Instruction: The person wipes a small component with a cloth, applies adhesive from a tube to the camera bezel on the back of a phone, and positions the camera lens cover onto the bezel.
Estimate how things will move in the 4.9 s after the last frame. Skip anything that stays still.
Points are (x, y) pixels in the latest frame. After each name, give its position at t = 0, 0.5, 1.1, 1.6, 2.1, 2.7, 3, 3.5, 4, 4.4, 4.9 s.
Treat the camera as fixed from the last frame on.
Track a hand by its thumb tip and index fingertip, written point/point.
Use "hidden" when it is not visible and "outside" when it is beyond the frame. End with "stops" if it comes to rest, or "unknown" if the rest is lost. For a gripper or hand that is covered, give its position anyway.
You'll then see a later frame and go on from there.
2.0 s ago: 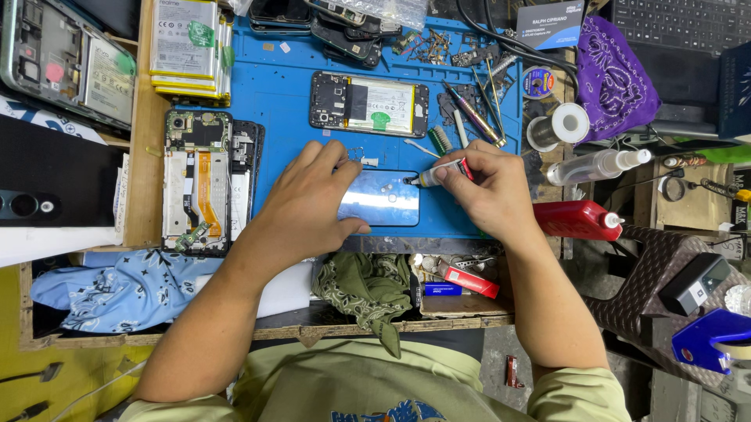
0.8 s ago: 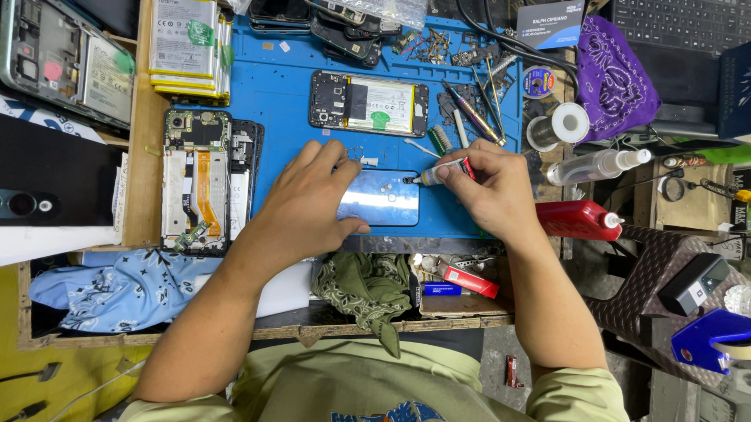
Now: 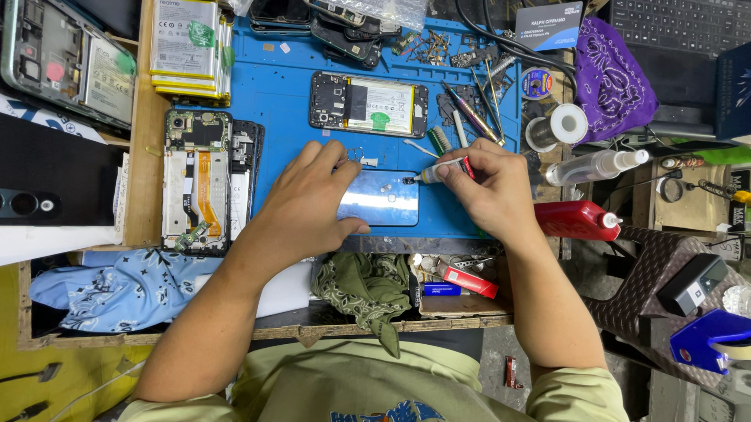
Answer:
right hand: (443, 171)/(439, 163) (442, 171)/(441, 161) (442, 174)/(439, 162) (441, 175)/(438, 163) (434, 184)/(435, 170) (454, 170)/(453, 157) (452, 176)/(451, 167) stops

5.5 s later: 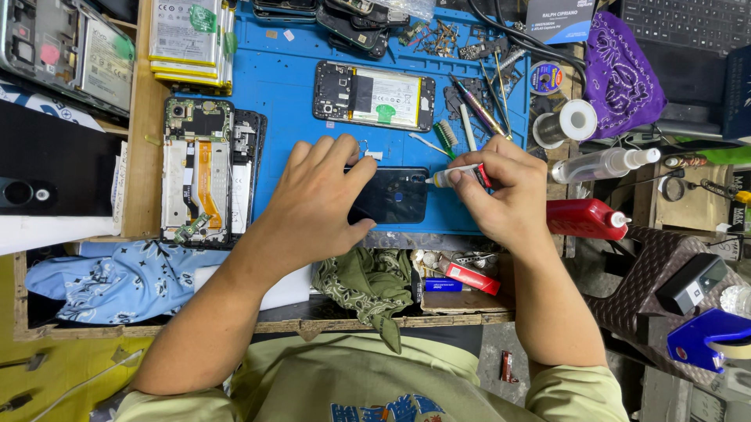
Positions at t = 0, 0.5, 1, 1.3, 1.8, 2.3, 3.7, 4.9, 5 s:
small white and red adhesive tube: (459, 176) (456, 180) (455, 180) (454, 179) (454, 179) (452, 179) (452, 178) (481, 141) (478, 142)
left hand: (368, 228)/(374, 169) (369, 230)/(373, 170) (369, 229)/(373, 170) (369, 229)/(373, 170) (370, 230)/(373, 168) (368, 230)/(373, 169) (369, 228)/(372, 169) (354, 158)/(353, 152) (359, 161)/(361, 152)
right hand: (455, 176)/(454, 165) (452, 178)/(453, 163) (452, 177)/(452, 164) (450, 177)/(450, 164) (450, 178)/(449, 164) (449, 177)/(447, 163) (446, 178)/(443, 163) (503, 141)/(490, 127) (501, 143)/(486, 127)

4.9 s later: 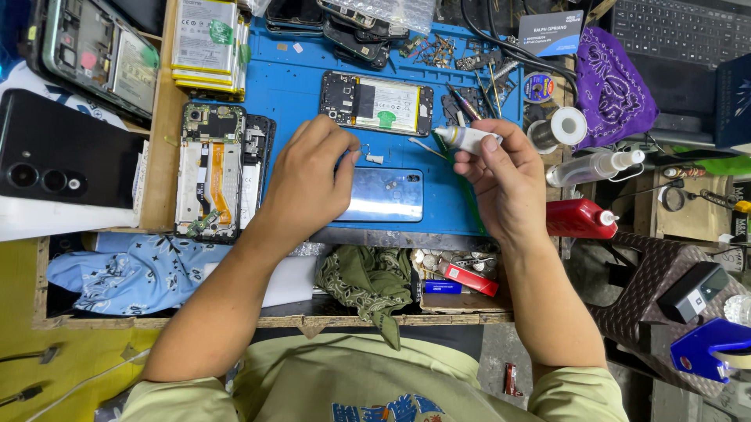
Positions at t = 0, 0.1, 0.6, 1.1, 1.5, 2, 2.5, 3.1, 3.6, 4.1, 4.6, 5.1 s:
small white and red adhesive tube: (472, 140) (469, 140) (453, 149) (432, 166) (431, 168) (429, 168) (428, 168) (429, 169) (432, 170) (432, 172) stops
left hand: (355, 155)/(354, 149) (360, 158)/(361, 150) (379, 147)/(375, 140) (392, 177)/(390, 169) (393, 179)/(389, 173) (393, 180)/(389, 174) (393, 181)/(390, 175) (393, 184)/(390, 178) (396, 185)/(393, 179) stops
right hand: (491, 139)/(480, 127) (490, 140)/(476, 127) (474, 147)/(458, 137) (449, 160)/(435, 156) (446, 161)/(433, 157) (446, 161)/(432, 157) (445, 161)/(431, 157) (447, 160)/(433, 158) (450, 159)/(434, 162) (450, 161)/(434, 166) (451, 162)/(433, 166) (448, 170)/(439, 161)

